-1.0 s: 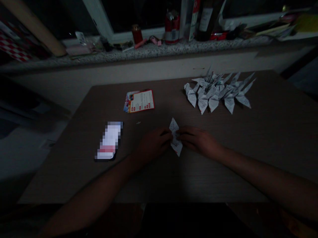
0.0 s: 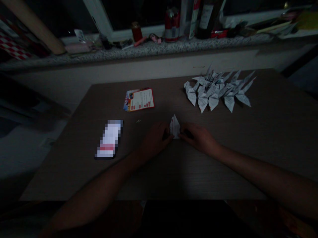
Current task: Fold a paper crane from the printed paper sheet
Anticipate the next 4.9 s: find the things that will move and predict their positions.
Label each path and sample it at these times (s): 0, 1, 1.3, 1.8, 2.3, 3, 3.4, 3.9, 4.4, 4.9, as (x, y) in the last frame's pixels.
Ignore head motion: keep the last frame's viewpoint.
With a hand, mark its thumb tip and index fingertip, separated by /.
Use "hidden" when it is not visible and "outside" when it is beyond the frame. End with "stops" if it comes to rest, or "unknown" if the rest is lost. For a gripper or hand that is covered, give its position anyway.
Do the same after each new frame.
partly folded printed paper: (174, 128) (174, 134) (174, 134) (176, 134) (174, 135) (178, 133) stops
left hand: (172, 136)/(169, 134) (173, 141)/(175, 132) (173, 141)/(174, 131) (174, 150)/(178, 140) (172, 150)/(178, 140) (172, 147)/(178, 140) (174, 145)/(176, 140) (172, 141)/(174, 135) stops
right hand: (181, 136)/(180, 134) (183, 138)/(176, 137) (183, 138)/(176, 137) (184, 139)/(177, 137) (177, 152)/(172, 130) (185, 142)/(180, 125) (187, 139)/(179, 130) (187, 139)/(179, 131) (186, 141)/(178, 138) (184, 139)/(179, 136)

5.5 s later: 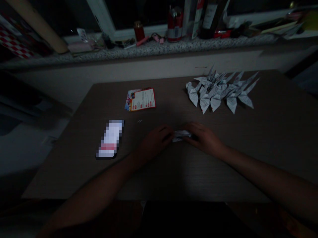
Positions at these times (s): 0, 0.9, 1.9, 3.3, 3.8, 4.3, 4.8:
right hand: (184, 138)/(178, 132) (180, 139)/(180, 137) (188, 137)/(183, 136) (187, 137)/(183, 136) (186, 133)/(184, 133) (185, 132)/(183, 131) (186, 135)/(182, 131)

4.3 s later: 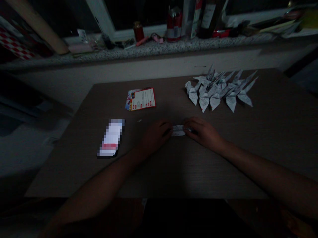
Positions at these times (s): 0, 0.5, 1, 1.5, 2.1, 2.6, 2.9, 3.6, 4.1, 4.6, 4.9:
left hand: (171, 131)/(173, 129) (172, 137)/(174, 133) (176, 148)/(179, 138) (176, 149)/(181, 137) (175, 149)/(181, 138) (175, 150)/(180, 137) (175, 150)/(181, 137) (178, 149)/(182, 137) (180, 148)/(186, 140) (177, 136)/(175, 126) (176, 136)/(176, 126)
right hand: (185, 131)/(183, 130) (186, 134)/(182, 130) (188, 139)/(181, 126) (184, 147)/(176, 129) (187, 135)/(181, 119) (185, 149)/(176, 130) (187, 138)/(181, 121) (188, 133)/(179, 126) (184, 134)/(181, 127) stops

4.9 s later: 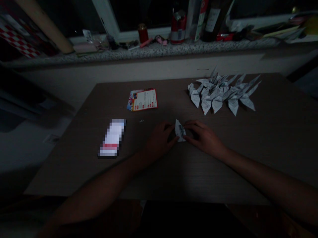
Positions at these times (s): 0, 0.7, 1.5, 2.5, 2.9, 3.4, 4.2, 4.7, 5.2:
partly folded printed paper: (180, 132) (181, 132) (181, 133) (182, 138) (183, 136) (181, 139) stops
left hand: (178, 138)/(177, 127) (178, 138)/(179, 131) (178, 138)/(179, 136) (176, 147)/(182, 141) (178, 151)/(180, 142) (175, 144)/(177, 140) (175, 149)/(181, 141) (176, 153)/(181, 144) (178, 154)/(183, 142)
right hand: (185, 136)/(182, 128) (185, 136)/(186, 132) (187, 140)/(183, 138) (192, 145)/(182, 141) (191, 147)/(184, 141) (190, 145)/(180, 141) (189, 145)/(179, 140) (189, 145)/(178, 136) (188, 144)/(178, 138)

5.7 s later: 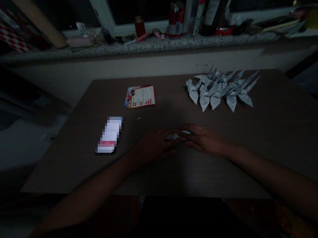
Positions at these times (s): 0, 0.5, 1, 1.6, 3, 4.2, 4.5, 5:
left hand: (176, 152)/(183, 140) (175, 150)/(184, 140) (174, 145)/(177, 135) (173, 134)/(174, 131) (174, 136)/(174, 124) (174, 135)/(174, 121) (173, 134)/(174, 130) (173, 139)/(176, 134)
right hand: (186, 144)/(176, 134) (187, 139)/(176, 133) (187, 140)/(180, 137) (186, 133)/(182, 130) (182, 135)/(181, 125) (182, 136)/(181, 132) (182, 136)/(181, 132) (183, 137)/(179, 135)

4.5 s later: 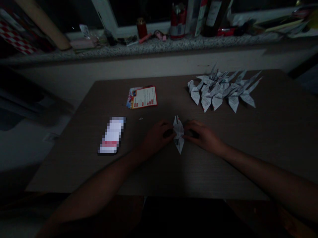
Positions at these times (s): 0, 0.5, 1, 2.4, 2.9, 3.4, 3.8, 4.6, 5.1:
left hand: (175, 135)/(175, 131) (174, 139)/(177, 135) (172, 142)/(177, 135) (172, 141)/(177, 138) (176, 152)/(178, 138) (183, 157)/(179, 138) (182, 158)/(180, 138) stops
right hand: (183, 136)/(182, 133) (184, 138)/(180, 136) (187, 141)/(179, 137) (190, 141)/(181, 138) (189, 140)/(181, 134) (190, 139)/(180, 133) (189, 140)/(181, 132) (191, 140)/(181, 133) (193, 144)/(181, 133)

